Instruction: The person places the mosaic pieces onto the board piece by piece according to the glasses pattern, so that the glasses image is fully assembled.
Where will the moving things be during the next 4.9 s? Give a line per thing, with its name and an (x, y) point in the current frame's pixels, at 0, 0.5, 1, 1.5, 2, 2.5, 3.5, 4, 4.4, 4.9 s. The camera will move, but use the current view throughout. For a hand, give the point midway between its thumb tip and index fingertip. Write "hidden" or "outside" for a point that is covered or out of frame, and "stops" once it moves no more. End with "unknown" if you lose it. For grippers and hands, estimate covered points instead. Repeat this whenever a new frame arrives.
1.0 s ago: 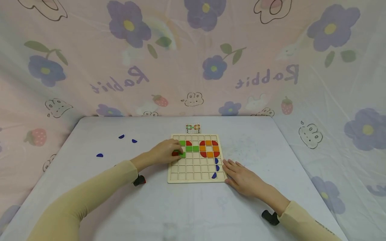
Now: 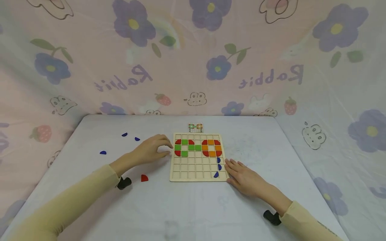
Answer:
red quarter-circle tile: (144, 178) (144, 178) (144, 178) (144, 178) (151, 174) (168, 162) (191, 155) stops
left hand: (172, 153) (147, 166) (146, 183) (145, 182) (152, 177) (169, 165) (193, 158) stops

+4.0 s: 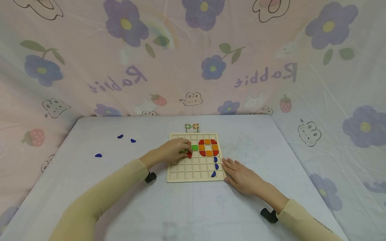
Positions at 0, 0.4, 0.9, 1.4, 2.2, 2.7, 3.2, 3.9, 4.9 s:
blue semicircle tile: (133, 141) (133, 141) (133, 141) (133, 141) (133, 141) (133, 141) (133, 141) (134, 140) (150, 141)
left hand: (192, 156) (192, 155) (192, 156) (191, 155) (173, 142) (140, 134) (132, 140) (136, 142) (153, 144)

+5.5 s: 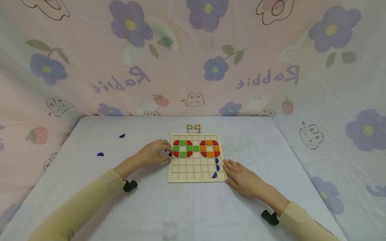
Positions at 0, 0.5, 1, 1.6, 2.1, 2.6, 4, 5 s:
blue semicircle tile: (170, 155) (175, 159) stops
left hand: (173, 158) (178, 164) (180, 165) (180, 164) (180, 163) (164, 147) (124, 136) (122, 137)

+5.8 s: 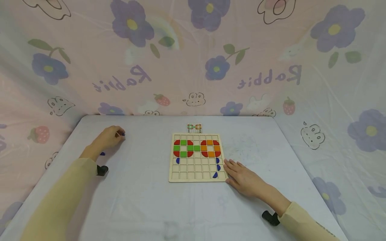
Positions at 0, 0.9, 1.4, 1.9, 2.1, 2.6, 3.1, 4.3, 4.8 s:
blue semicircle tile: (122, 134) (150, 141) (168, 153) (173, 163) (175, 166) stops
left hand: (125, 136) (152, 143) (170, 155) (176, 166) (177, 170) (180, 171) (180, 171) (180, 170) (171, 160)

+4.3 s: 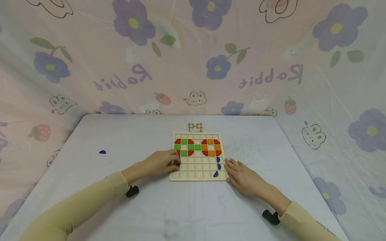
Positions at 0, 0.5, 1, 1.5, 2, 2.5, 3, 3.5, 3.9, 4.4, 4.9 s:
blue semicircle tile: (103, 152) (103, 152) (103, 152) (103, 152) (102, 152) (106, 151) (107, 153) (115, 152) (131, 151) (152, 153) (170, 162)
left hand: (181, 169) (171, 158) (138, 145) (108, 146) (103, 152) (108, 153) (108, 156) (117, 155) (132, 153) (155, 156) (174, 165)

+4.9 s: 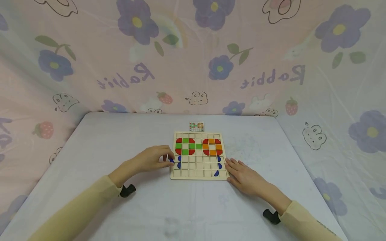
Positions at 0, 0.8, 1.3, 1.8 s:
blue semicircle tile: (172, 161) (184, 170) stops
left hand: (175, 164) (187, 176) stops

